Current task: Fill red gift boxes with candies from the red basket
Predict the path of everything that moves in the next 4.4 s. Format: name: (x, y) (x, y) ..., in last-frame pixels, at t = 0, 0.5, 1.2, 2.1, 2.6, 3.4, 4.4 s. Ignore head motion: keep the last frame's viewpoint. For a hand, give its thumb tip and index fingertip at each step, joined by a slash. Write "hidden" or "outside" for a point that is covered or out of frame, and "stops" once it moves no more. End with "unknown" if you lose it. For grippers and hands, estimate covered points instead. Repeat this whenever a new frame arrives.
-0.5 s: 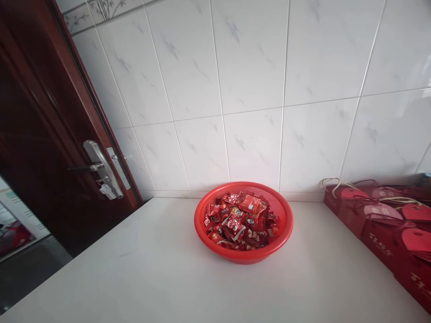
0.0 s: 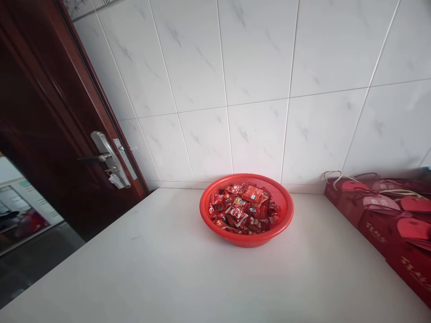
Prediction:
red gift box: hidden (207, 292) (247, 279) stops

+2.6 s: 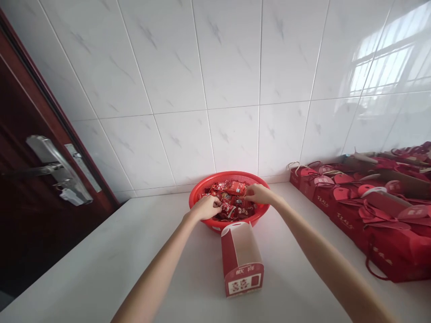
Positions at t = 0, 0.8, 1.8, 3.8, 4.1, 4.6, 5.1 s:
left hand: (222, 210)/(223, 208) (231, 214)/(228, 196) (236, 216)/(231, 210) unknown
right hand: (244, 198)/(251, 199) (241, 193)/(240, 192) (242, 209)/(235, 192) (234, 192)/(240, 196) (236, 189)/(244, 194) (235, 191)/(238, 193) (240, 183)/(244, 184)

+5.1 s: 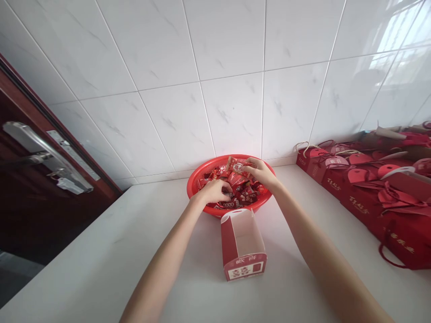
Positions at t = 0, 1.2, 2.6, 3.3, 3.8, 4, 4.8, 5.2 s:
bunch of red wrapped candies: (236, 168) (241, 162) (245, 164) (251, 162) stops
left hand: (228, 198)/(232, 195) (228, 183)/(237, 180) (235, 165)/(229, 174) (224, 199)/(242, 192) (227, 198)/(243, 196) (233, 191)/(238, 196) (233, 170)/(231, 176) (232, 165)/(230, 171)

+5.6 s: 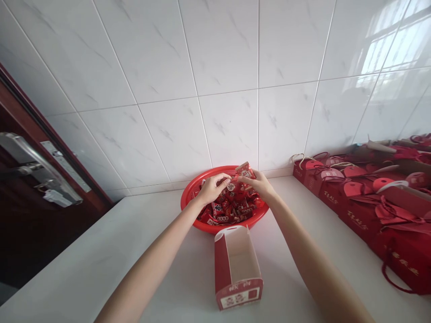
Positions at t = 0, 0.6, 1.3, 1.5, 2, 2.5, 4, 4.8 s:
left hand: (231, 180)/(232, 182) (236, 183)/(238, 182) (244, 213)/(248, 210) (247, 207)/(246, 212) (235, 186)/(229, 193) (231, 175)/(228, 184) (231, 186)/(231, 191) (237, 222)/(247, 223)
right hand: (237, 179)/(240, 178) (236, 179)/(238, 180) (240, 175)/(244, 174) (240, 176)/(243, 174) (236, 177)/(239, 175) (237, 180)/(240, 174) (239, 175)/(242, 170) (241, 174)/(243, 167)

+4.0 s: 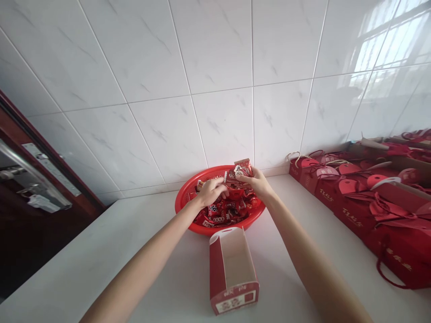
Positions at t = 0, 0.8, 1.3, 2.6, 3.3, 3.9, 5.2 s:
small orange-red wrapped candy: hidden hidden hidden (223, 181) (227, 180) (222, 187) (225, 204)
left hand: (227, 187)/(226, 192) (233, 223)/(243, 223) (229, 223)/(242, 222) (229, 184)/(226, 179) (230, 184)/(226, 179) (225, 189)/(222, 187) (224, 206)/(222, 198)
right hand: (235, 176)/(238, 170) (236, 175)/(239, 167) (235, 175)/(239, 168) (238, 172)/(242, 168) (232, 182)/(235, 174) (237, 183)/(236, 176) (225, 184)/(228, 177)

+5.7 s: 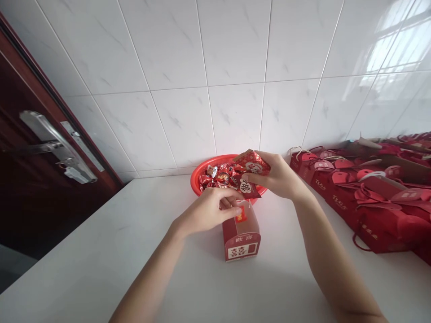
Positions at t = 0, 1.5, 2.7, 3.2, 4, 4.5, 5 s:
bunch of red wrapped candies: (250, 173) (235, 191) hidden hidden (241, 222) hidden hidden
left hand: (242, 209)/(247, 204) (223, 219)/(231, 217) (224, 214)/(233, 199) (226, 215)/(233, 208) (232, 217)/(228, 227) (254, 238)/(250, 225) (243, 237)/(232, 240)
right hand: (243, 176)/(242, 169) (231, 210)/(237, 200) (245, 213)/(237, 213) (236, 229)/(242, 232) (256, 220)/(236, 208) (253, 218)/(243, 215) (249, 222)/(230, 218)

